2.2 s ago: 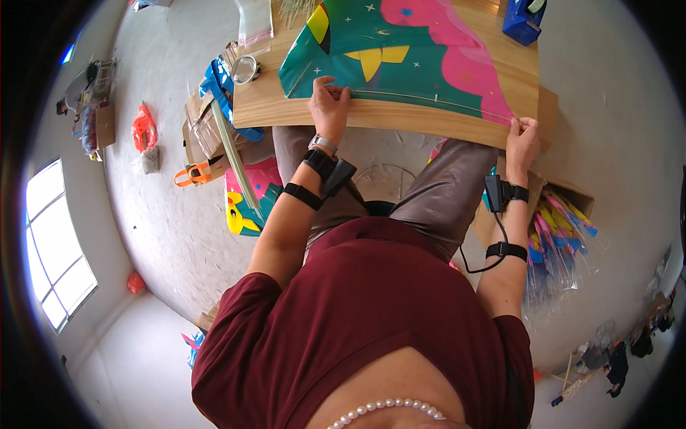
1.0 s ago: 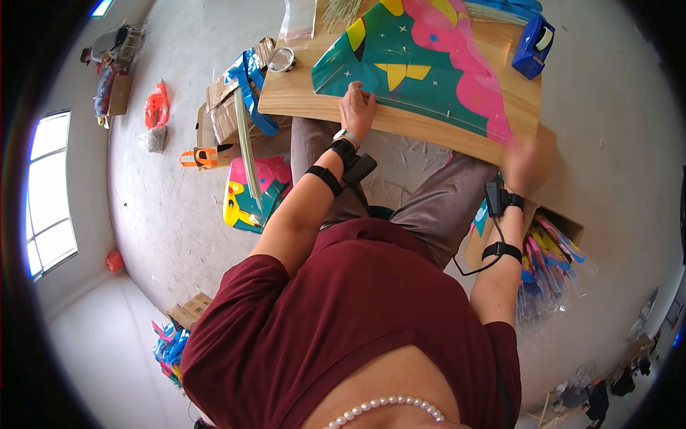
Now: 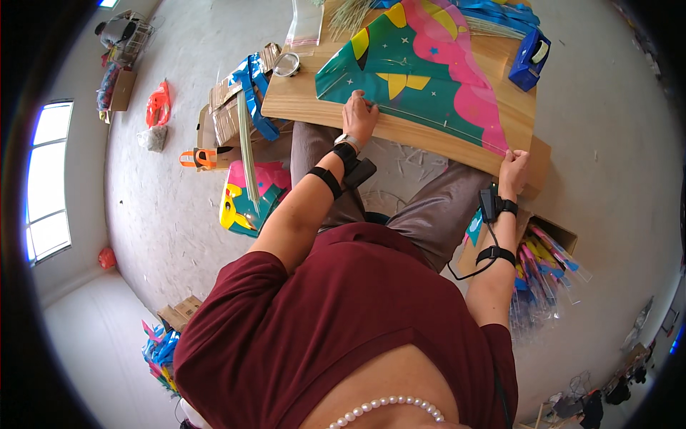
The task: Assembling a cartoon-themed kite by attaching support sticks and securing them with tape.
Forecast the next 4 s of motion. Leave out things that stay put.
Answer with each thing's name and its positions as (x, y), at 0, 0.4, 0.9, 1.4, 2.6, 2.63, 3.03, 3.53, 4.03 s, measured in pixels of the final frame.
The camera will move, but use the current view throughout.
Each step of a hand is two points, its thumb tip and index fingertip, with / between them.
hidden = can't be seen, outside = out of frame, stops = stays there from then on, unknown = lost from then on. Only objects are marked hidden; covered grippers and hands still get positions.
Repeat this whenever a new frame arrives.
left hand: (374, 107)/(364, 94) (374, 108)/(363, 93) (373, 109)/(362, 95) (374, 109)/(363, 88) (419, 149)/(419, 114) (418, 148)/(419, 114) unknown
right hand: (509, 150)/(515, 154) (508, 150)/(515, 154) (508, 150)/(515, 155) (509, 150)/(516, 154) (509, 151)/(515, 155) (509, 151)/(515, 156) (522, 158)/(520, 159) (421, 148)/(445, 123) (471, 159)/(499, 147)

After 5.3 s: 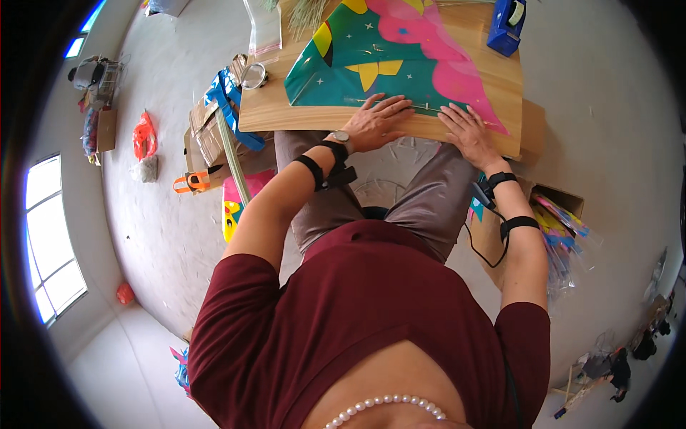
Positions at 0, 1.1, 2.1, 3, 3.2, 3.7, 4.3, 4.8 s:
piece of clear tape: hidden (518, 43) (516, 44) (508, 64) (501, 65) (450, 108) (440, 111) (440, 112)
left hand: (403, 135)/(412, 111) (412, 125)/(415, 97) unknown
right hand: (448, 136)/(441, 113) (522, 46)/(524, 46) (520, 44)/(520, 47) (503, 65)/(502, 68) (504, 67)/(500, 67) (451, 110)/(452, 108) (441, 112)/(442, 112) (444, 109)/(443, 112)

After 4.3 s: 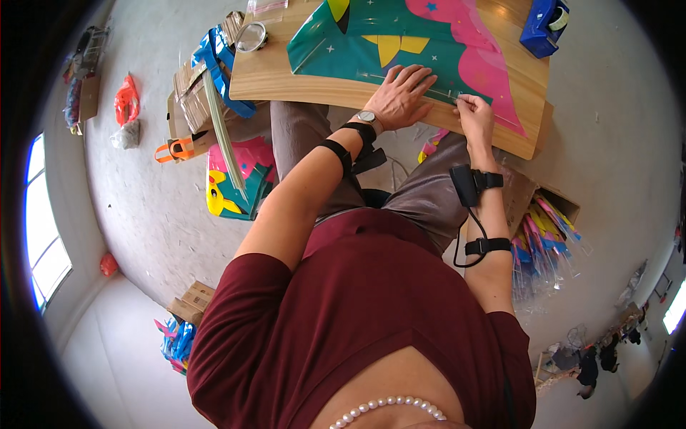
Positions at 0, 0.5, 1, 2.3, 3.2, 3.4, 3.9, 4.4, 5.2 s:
piece of clear tape: hidden hidden hidden hidden hidden hidden (549, 46) (548, 47) (490, 69)
left hand: (431, 106)/(435, 77) (429, 107)/(439, 83) (440, 117)/(457, 99) (439, 119)/(457, 100) (436, 121)/(454, 104) (437, 123)/(454, 106) (444, 130)/(461, 103) (444, 128)/(460, 101) (432, 113)/(451, 83)
right hand: (458, 99)/(458, 98) (461, 95)/(458, 98) (463, 93)/(461, 99) (453, 89)/(472, 92) (468, 91)/(478, 91) (538, 62)/(539, 62) (554, 42)/(552, 46) (549, 50)/(549, 52) (495, 70)/(489, 69)

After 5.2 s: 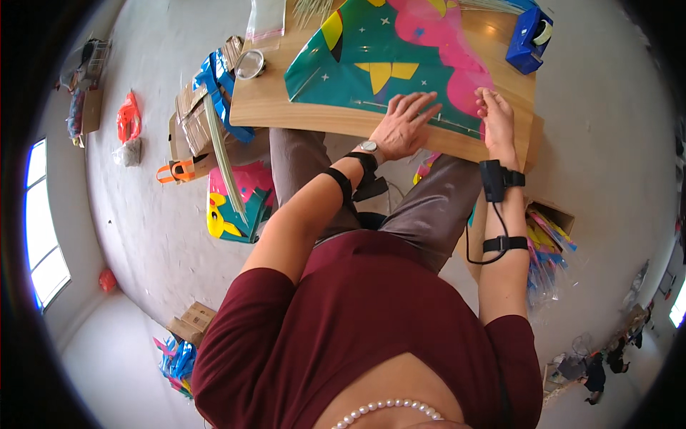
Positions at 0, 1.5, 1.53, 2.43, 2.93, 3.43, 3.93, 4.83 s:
teal and pink Pikachu kite: (403, 66) (403, 66) (403, 66) (403, 66) (403, 66) (403, 66) (411, 63) (365, 108)
piece of clear tape: (478, 90) (433, 115) (433, 115) (452, 114) (446, 116) hidden hidden hidden
left hand: (423, 137)/(440, 106) (412, 133)/(425, 113) (413, 133)/(426, 115) (414, 139)/(428, 120) (418, 139)/(433, 122) (417, 130)/(434, 116) (367, 57)/(381, 46) (238, 71)/(248, 60)
right hand: (484, 90)/(478, 89) (437, 119)/(434, 116) (437, 119)/(434, 116) (454, 108)/(462, 103) (431, 107)/(455, 106) (443, 109)/(455, 110) (437, 154)/(451, 138) (565, 204)/(568, 196)

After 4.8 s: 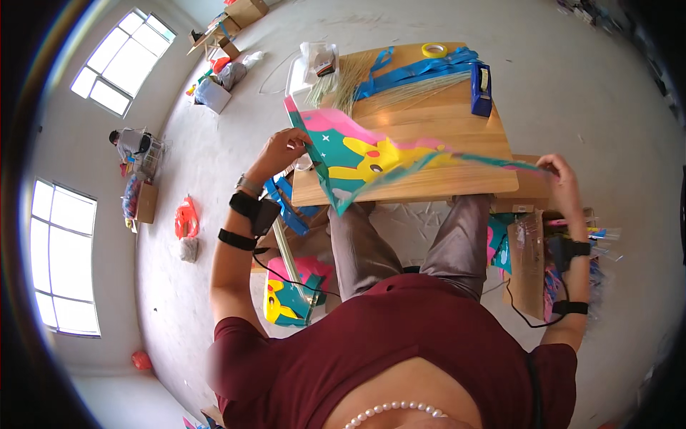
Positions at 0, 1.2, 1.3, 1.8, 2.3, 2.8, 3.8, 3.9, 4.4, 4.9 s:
teal and pink Pikachu kite: (381, 161) (442, 140) (443, 138) (443, 130) (407, 147) (409, 156) (413, 145) stops
left hand: (302, 149)/(307, 143) (359, 144)/(351, 135) (361, 143)/(354, 134) (412, 175)/(413, 154) (412, 192)/(413, 172) (413, 199)/(415, 179) (421, 193)/(423, 170) (421, 192)/(423, 169) (412, 186)/(413, 172) (321, 169)/(309, 167)
right hand: (544, 173)/(540, 164) (517, 80)/(519, 81) (513, 74)/(516, 75) (486, 68)/(489, 67) (434, 131)/(442, 137) (433, 163)/(443, 164) (456, 114)/(460, 106) (447, 114)/(448, 104) (427, 186)/(424, 166) (431, 186)/(427, 166)

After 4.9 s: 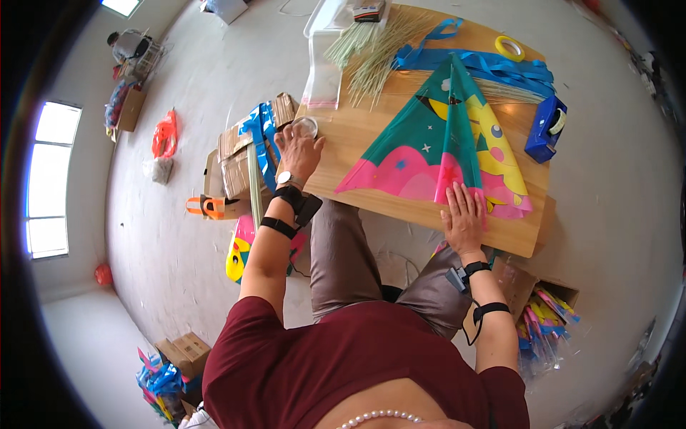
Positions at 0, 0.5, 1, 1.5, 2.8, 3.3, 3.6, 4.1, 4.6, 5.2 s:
blue ribbon kite tail: (439, 31) (439, 31) (434, 29) (417, 102) (384, 251) (452, 234) (454, 247) (449, 256) (452, 250) (456, 227)
left hand: (323, 142)/(308, 133) (419, 77)/(415, 76) (413, 38)/(409, 38) (403, 127)/(408, 137) (442, 277)/(440, 231) (426, 266)/(441, 279) (430, 275)/(442, 281) (443, 256)/(460, 267) (442, 231)/(449, 235) (464, 228)/(459, 229)
right hand: (445, 212)/(451, 188) (441, 214)/(448, 190) (440, 215)/(447, 190) (427, 201)/(439, 174) (443, 236)/(452, 200) (474, 240)/(459, 222) (458, 239)/(456, 222) (452, 242)/(447, 227) (476, 226)/(471, 214) (478, 205)/(474, 194)

